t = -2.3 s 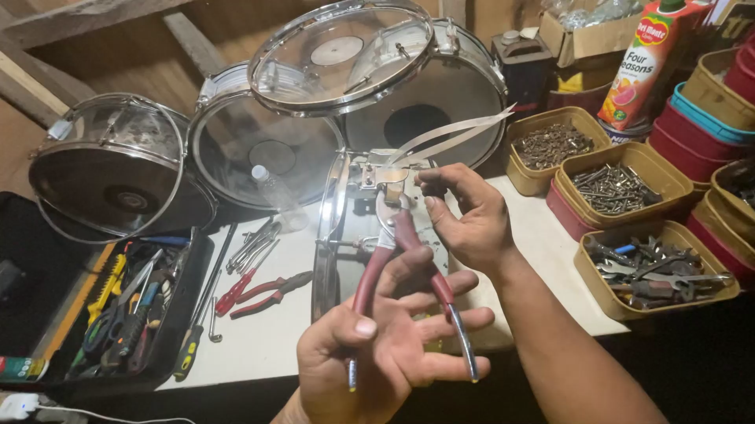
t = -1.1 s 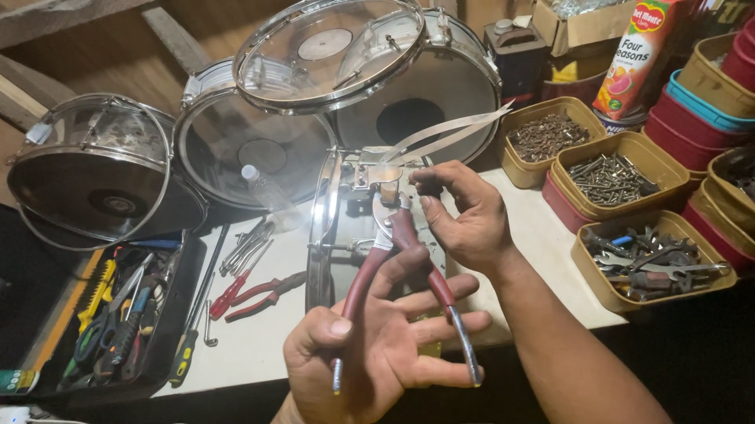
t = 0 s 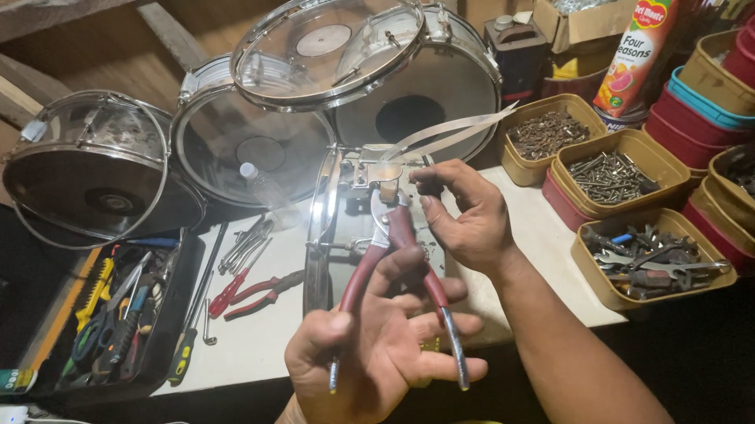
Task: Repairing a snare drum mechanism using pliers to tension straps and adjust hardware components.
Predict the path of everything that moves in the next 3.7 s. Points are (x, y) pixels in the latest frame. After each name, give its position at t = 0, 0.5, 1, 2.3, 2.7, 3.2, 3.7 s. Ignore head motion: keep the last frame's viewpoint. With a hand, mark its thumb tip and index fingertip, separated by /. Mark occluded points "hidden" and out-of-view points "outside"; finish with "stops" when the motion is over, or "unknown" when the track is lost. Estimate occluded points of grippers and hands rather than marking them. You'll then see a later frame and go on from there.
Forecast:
slip-joint pliers with maroon grips: (393, 261) (389, 261) (382, 260) (365, 264) (361, 267) (366, 268) (307, 298)
grey snare drum with straps: (366, 239) (366, 239) (364, 239) (349, 242) (347, 243) (351, 244) (329, 247)
left hand: (348, 323)/(425, 257) (351, 327)/(409, 275) (340, 328)/(398, 277) (313, 331)/(387, 260) (315, 333)/(382, 274) (326, 335)/(384, 289) (228, 397)/(343, 352)
right hand: (424, 194)/(414, 176) (424, 196)/(413, 176) (399, 194)/(401, 164) (415, 192)/(380, 171) (412, 196)/(379, 173) (414, 194)/(381, 173) (417, 209)/(413, 198)

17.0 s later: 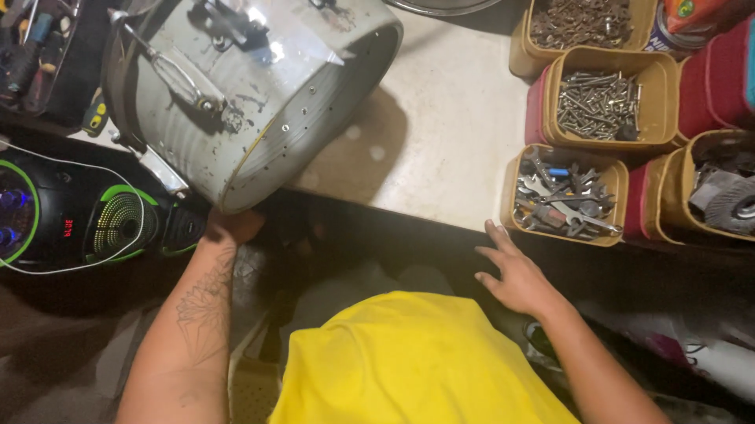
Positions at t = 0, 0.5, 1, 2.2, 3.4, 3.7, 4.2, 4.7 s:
cream perforated plastic stool: (254, 383) (254, 383) (254, 383) hidden outside outside outside outside
right hand: (480, 281)/(477, 251) (480, 279)/(478, 251) (480, 277)/(477, 250) (359, 402)/(383, 394) outside outside outside outside

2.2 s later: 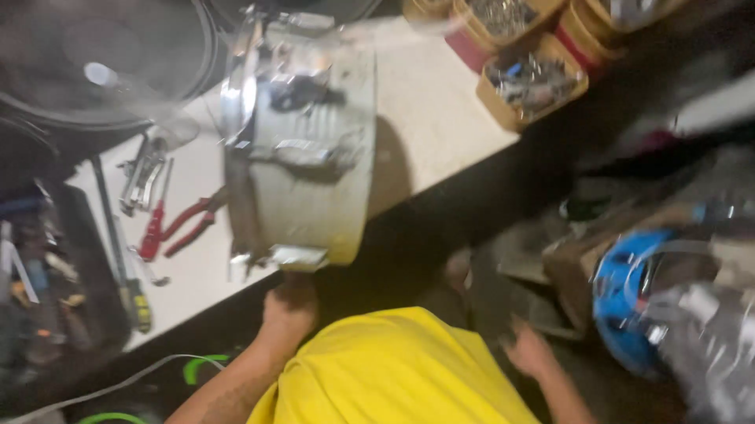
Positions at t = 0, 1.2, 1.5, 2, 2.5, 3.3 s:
left hand: (304, 305)/(299, 267) (274, 308)/(266, 297) (280, 315)/(272, 301) (283, 321)/(279, 296) (282, 392)/(284, 380) outside
right hand: (498, 344)/(507, 325) outside outside outside outside outside

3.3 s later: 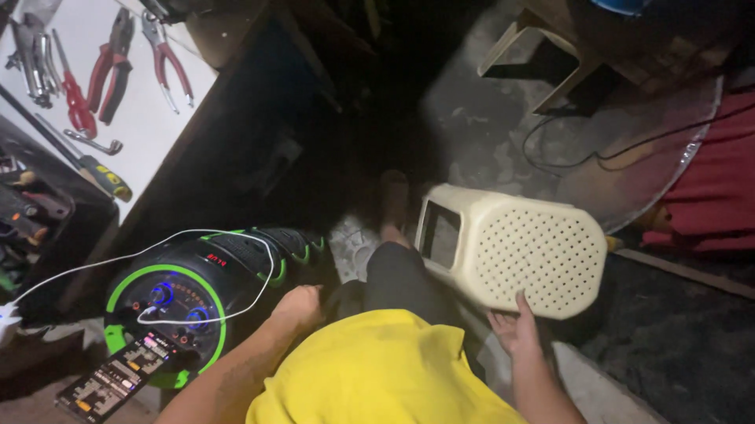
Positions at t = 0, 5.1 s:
left hand: (324, 310)/(322, 293) outside

